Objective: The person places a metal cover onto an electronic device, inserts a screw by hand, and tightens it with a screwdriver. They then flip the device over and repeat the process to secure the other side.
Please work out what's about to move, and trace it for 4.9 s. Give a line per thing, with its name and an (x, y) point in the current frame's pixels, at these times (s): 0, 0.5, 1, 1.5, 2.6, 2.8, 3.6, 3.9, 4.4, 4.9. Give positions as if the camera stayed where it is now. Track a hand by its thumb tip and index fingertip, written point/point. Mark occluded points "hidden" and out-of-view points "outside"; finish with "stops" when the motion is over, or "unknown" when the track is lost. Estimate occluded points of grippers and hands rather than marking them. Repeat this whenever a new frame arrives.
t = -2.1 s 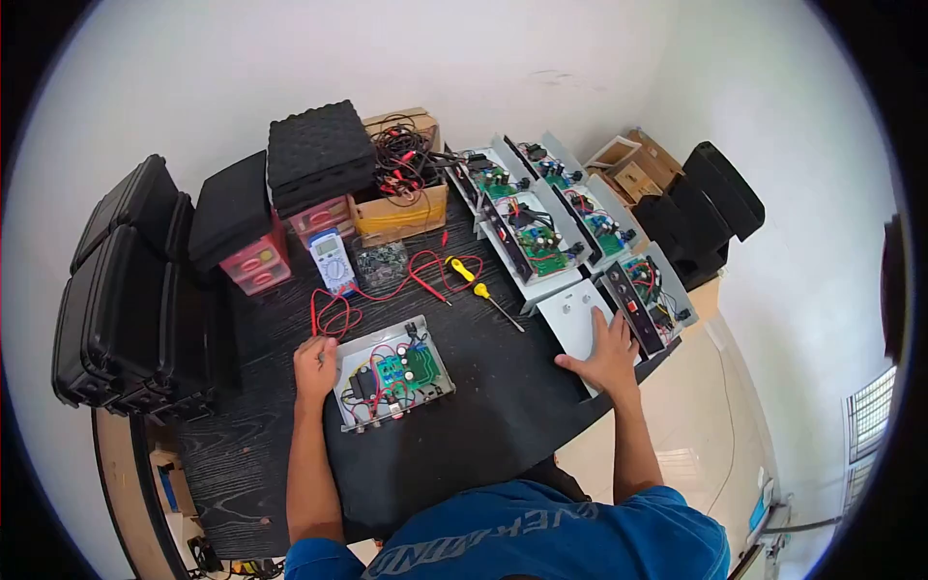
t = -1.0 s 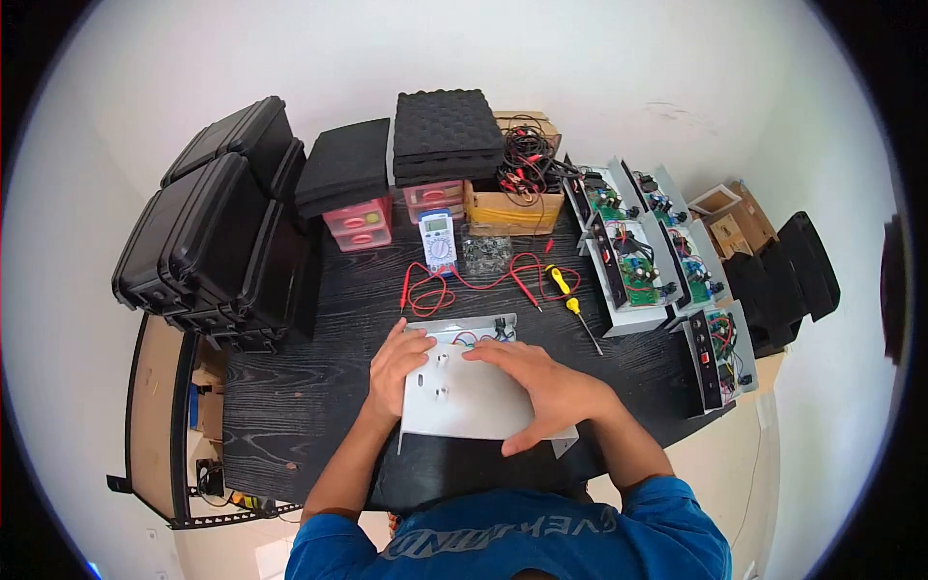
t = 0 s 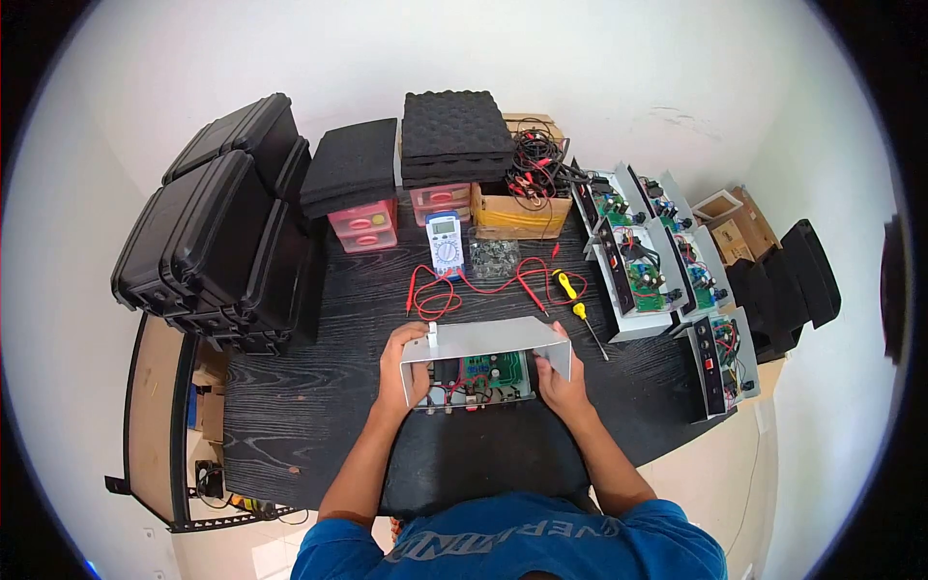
left hand: (419, 350)/(419, 333) (417, 348)/(419, 328) (419, 343)/(418, 326) (421, 356)/(420, 325) (425, 366)/(421, 324) (425, 368)/(419, 325) (415, 409)/(405, 322) (424, 409)/(410, 325) (424, 412)/(411, 325) (421, 419)/(412, 326)
right hand: (541, 356)/(549, 326) (528, 345)/(536, 313) (524, 346)/(533, 319) (527, 349)/(532, 320) (529, 367)/(521, 325) (529, 367)/(522, 324) (522, 369)/(520, 323) (524, 382)/(518, 321) (533, 410)/(523, 322) (535, 411)/(523, 328)

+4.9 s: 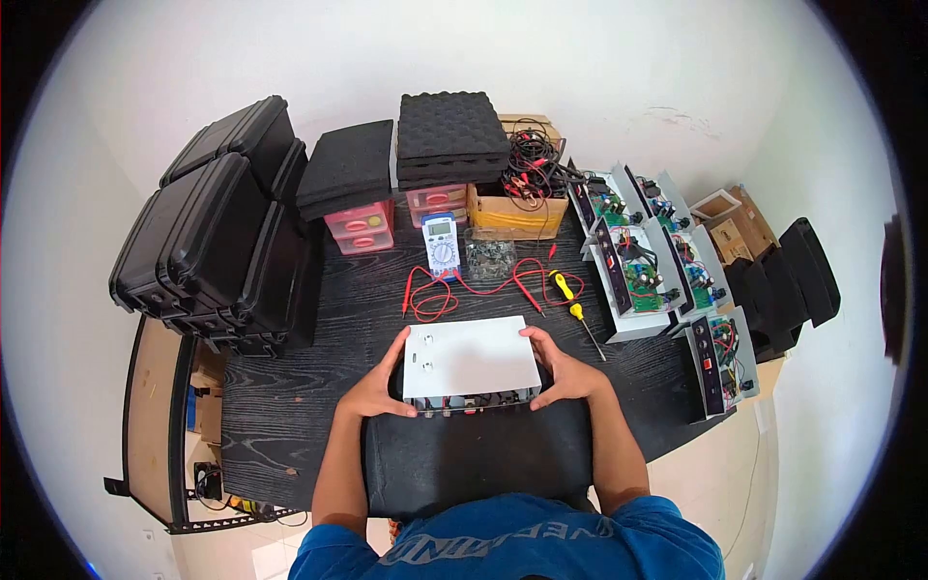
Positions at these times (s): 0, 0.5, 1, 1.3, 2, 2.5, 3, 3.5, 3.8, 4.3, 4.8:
grey metal cover: (470, 357) (469, 361) (471, 363) (470, 364) (477, 364) (506, 336) (492, 330) (491, 329) (483, 327) stops
electronic device chassis with circuit board: (471, 402) (471, 402) (471, 402) (471, 402) (483, 409) (504, 396) (499, 390) stops
left hand: (417, 420)/(408, 328) (414, 421)/(407, 329) (420, 416)/(407, 328) (420, 417)/(408, 328) (465, 417)/(467, 329) (486, 399)/(470, 298) (489, 398)/(456, 307) (490, 400)/(456, 306) (478, 395)/(436, 265) (481, 389)/(434, 263) (478, 398)/(443, 267)
right hand: (532, 413)/(520, 329) (531, 411)/(519, 337) (533, 412)/(519, 338) (533, 412)/(516, 338) (531, 413)/(517, 329) (609, 349)/(582, 290) (520, 380)/(498, 336) (514, 386)/(498, 336) (495, 394)/(499, 333) stops

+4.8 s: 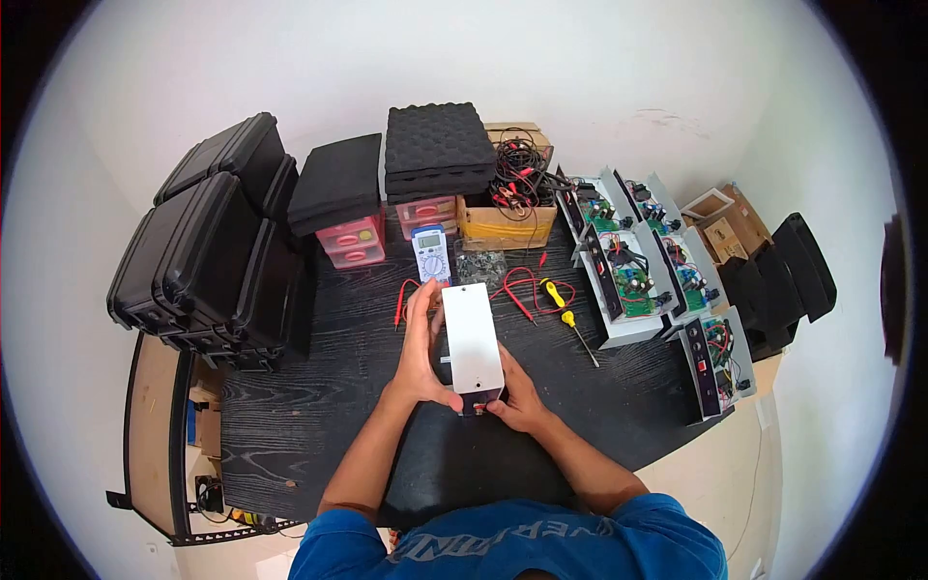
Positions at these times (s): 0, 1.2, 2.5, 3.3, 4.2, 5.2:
left hand: (468, 409)/(431, 281) (476, 405)/(467, 303) (471, 402)/(442, 283) (476, 408)/(451, 289) (502, 412)/(506, 352) (499, 415)/(509, 346)
right hand: (483, 406)/(491, 344) (492, 391)/(502, 290) (514, 335)/(501, 251) (482, 246)/(486, 248) (491, 380)/(496, 376) (485, 393)/(478, 380)

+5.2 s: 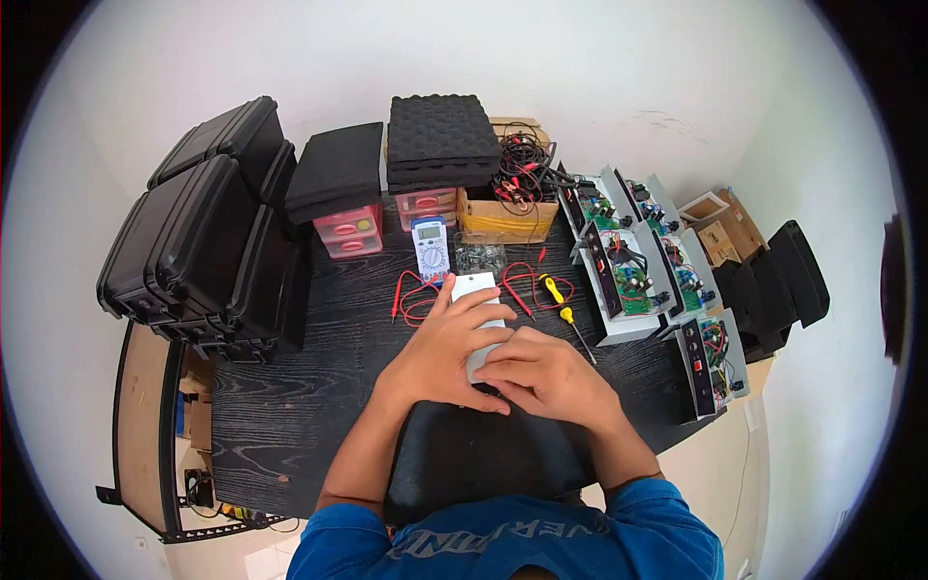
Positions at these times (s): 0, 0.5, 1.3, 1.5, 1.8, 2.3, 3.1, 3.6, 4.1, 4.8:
electronic device chassis with circuit board: hidden hidden hidden hidden (490, 388) (490, 386) (478, 403) stops
right hand: (492, 388)/(486, 374) (499, 387)/(493, 370) (494, 390)/(497, 371) (486, 388)/(495, 369) (499, 295)/(511, 294) (485, 262)/(488, 247) (486, 260)/(490, 248) (487, 257)/(486, 252) (489, 254)/(488, 248) (481, 256)/(481, 250)

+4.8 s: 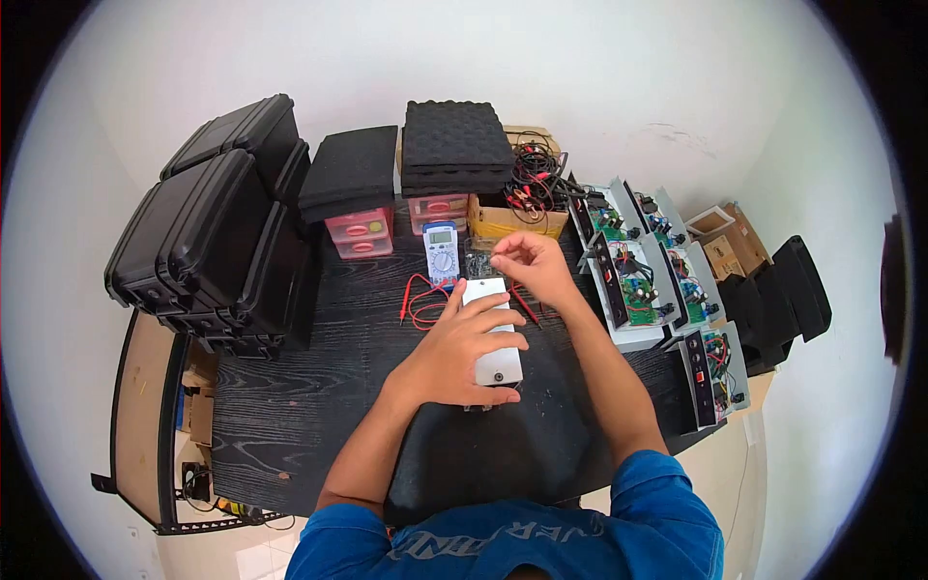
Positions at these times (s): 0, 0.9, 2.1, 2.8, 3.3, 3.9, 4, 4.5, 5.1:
small black screw: (490, 260) (479, 281) stops
yellow and black screwdriver: (566, 295) (566, 295) (572, 317) (595, 329) (572, 233) (527, 219) (527, 220) (517, 221) (496, 208)
right hand: (493, 262)/(492, 256) (491, 282)/(481, 277) (558, 314)/(574, 296) (590, 335)/(591, 289) (579, 221)/(582, 186) (534, 212)/(537, 171) (532, 214)/(534, 172) (521, 217)/(518, 171) (495, 203)/(494, 165)

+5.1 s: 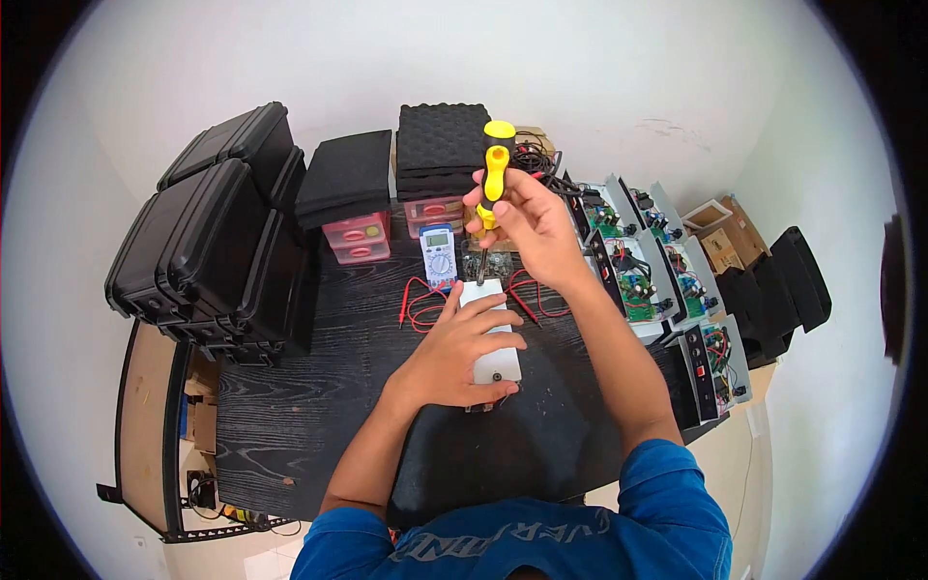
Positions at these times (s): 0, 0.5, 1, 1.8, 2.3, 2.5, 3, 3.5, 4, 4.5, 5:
right hand: (488, 204)/(486, 167) (482, 210)/(475, 190) (491, 213)/(487, 186) (487, 218)/(486, 187) (492, 217)/(489, 188) (496, 217)/(492, 191) (488, 219)/(489, 199) (488, 212)/(474, 199) (494, 220)/(489, 196) (479, 221)/(481, 198) (480, 206)/(469, 196)

